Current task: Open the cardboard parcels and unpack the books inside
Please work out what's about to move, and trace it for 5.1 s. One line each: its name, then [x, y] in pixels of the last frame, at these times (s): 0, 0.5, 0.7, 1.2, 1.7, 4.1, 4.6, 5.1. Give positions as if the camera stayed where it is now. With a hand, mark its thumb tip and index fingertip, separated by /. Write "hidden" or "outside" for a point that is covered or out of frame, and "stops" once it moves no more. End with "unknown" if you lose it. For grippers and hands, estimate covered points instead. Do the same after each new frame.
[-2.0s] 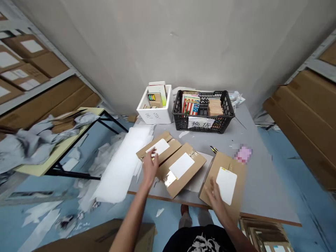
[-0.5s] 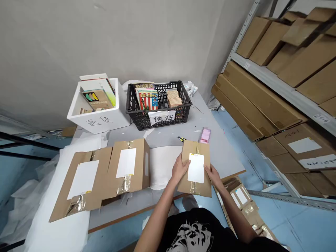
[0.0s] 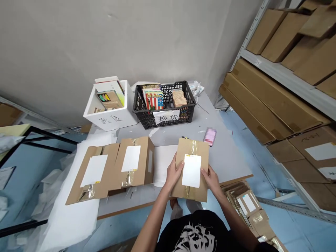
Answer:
large taped cardboard parcel: [191, 170] [183, 164] [183, 162] [181, 164] [172, 164] [183, 171] [186, 175] [172, 166]
left hand: [183, 162]/[178, 152] [172, 166]/[162, 152] [186, 173]/[173, 155] [178, 184]/[163, 166] [153, 183]/[149, 169] unknown
right hand: [201, 168]/[202, 162] [196, 165]/[196, 158] [203, 160]/[199, 155] [202, 160]/[199, 151] [180, 197]/[187, 165] [214, 167]/[203, 159] [207, 162]/[199, 157] [187, 154]/[183, 154]

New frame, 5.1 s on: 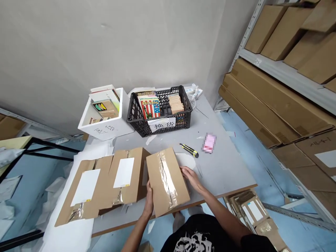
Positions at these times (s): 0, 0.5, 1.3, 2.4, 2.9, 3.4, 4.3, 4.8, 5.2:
medium taped cardboard parcel: [126, 176] [126, 176] [126, 176] [135, 172] [136, 165] [130, 179] [134, 165] [149, 170] [142, 178]
large taped cardboard parcel: [167, 181] [172, 178] [198, 157] [192, 159] stops
yellow and black utility knife: [190, 150] [187, 147] [198, 151] stops
right hand: [184, 166]/[180, 165] [190, 152]/[191, 149] [195, 155]/[203, 151] [145, 159]/[148, 160] [146, 152]/[151, 151] [144, 168]/[152, 160] [151, 174]/[151, 167] [167, 170]/[167, 176] [152, 157]/[156, 151]

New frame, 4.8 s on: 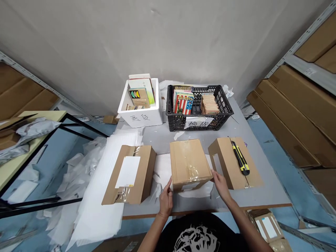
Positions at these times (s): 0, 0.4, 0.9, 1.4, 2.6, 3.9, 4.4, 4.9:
small taped cardboard parcel with white labels: [130, 174] [130, 174] [130, 174] [130, 174] [137, 175] [153, 159] [157, 161] [154, 155]
medium taped cardboard parcel: [190, 165] [190, 173] [189, 159] [191, 170] [203, 167] stops
left hand: [170, 188]/[170, 179] [170, 158]/[173, 152] [176, 178]/[173, 163] [180, 173]/[176, 164] [123, 177]/[125, 174] [137, 146]/[141, 148] [146, 175]/[146, 164] [149, 180]/[149, 171]
right hand: [211, 170]/[207, 175] [200, 153]/[197, 148] [211, 161]/[203, 153] [202, 166]/[203, 160] [143, 172]/[149, 163] unknown

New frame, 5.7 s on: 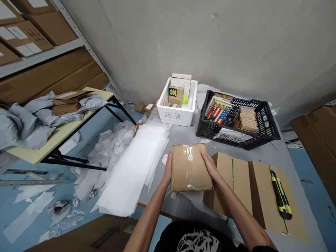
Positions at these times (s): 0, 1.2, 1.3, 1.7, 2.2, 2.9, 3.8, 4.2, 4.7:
small taped cardboard parcel with white labels: [191, 167] [183, 180] [181, 181] [180, 174] [181, 173] [186, 173] [187, 182] [192, 190] [185, 198]
yellow and black utility knife: [280, 194] [280, 194] [280, 194] [280, 194] [280, 194] [277, 188] [224, 159] [213, 156] [212, 166]
left hand: [170, 154]/[177, 149] [186, 180]/[177, 163] [194, 185]/[186, 165] [166, 173]/[160, 158] [169, 169]/[165, 157] [184, 171]/[173, 158] [184, 185]/[175, 171] [183, 192]/[177, 176] [172, 213]/[162, 193]
right hand: [202, 151]/[200, 148] [201, 171]/[197, 166] [205, 171]/[200, 166] [193, 172]/[196, 161] [188, 175]/[197, 164] [264, 188]/[276, 185] [222, 167]/[220, 155] [217, 162]/[211, 153] [217, 172]/[206, 161]

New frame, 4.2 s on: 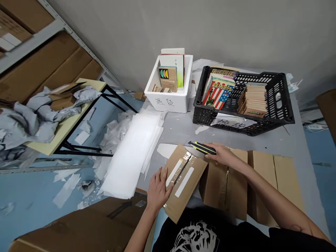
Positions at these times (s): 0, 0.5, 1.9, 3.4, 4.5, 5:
small taped cardboard parcel with white labels: [181, 182] [174, 189] [175, 189] [176, 189] [178, 156] [177, 156]
yellow and black utility knife: [203, 148] [195, 163] [192, 174] [209, 188] [175, 146] [172, 144]
left hand: [171, 184]/[165, 168] [160, 204]/[150, 185] [162, 197]/[153, 182] [163, 192]/[155, 178] [175, 159]/[165, 153] [174, 159]/[165, 153]
right hand: [207, 154]/[202, 144] [202, 168]/[190, 156] [202, 176]/[187, 167] [223, 189]/[209, 178] [182, 151]/[182, 140] [183, 151]/[181, 139]

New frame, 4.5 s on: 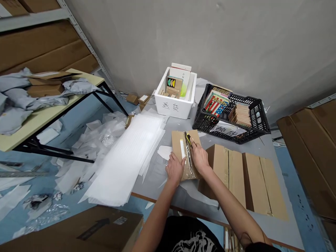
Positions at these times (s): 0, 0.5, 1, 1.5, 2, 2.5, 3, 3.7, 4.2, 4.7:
small taped cardboard parcel with white labels: [186, 155] [184, 155] [185, 154] [189, 154] [189, 154] [189, 156] [178, 155] [170, 155] [162, 168] [160, 164]
yellow and black utility knife: [189, 143] [187, 141] [188, 148] [197, 183] [201, 189] [199, 174] [198, 146] [190, 138] [192, 145] [194, 152]
left hand: [183, 157]/[172, 152] [182, 157]/[172, 153] [183, 157]/[173, 152] [183, 156]/[173, 152] [183, 157]/[172, 151] [186, 137]/[181, 132] [164, 155]/[153, 156] [184, 145]/[176, 134] [177, 155]/[170, 144] [173, 155]/[162, 142]
right hand: [192, 148]/[191, 139] [194, 149]/[191, 138] [192, 158]/[190, 146] [207, 200]/[197, 182] [214, 208]/[205, 188] [199, 177]/[197, 174] [199, 148]/[197, 147] [191, 139]/[190, 140] [196, 148]/[191, 145] [199, 156]/[192, 149]

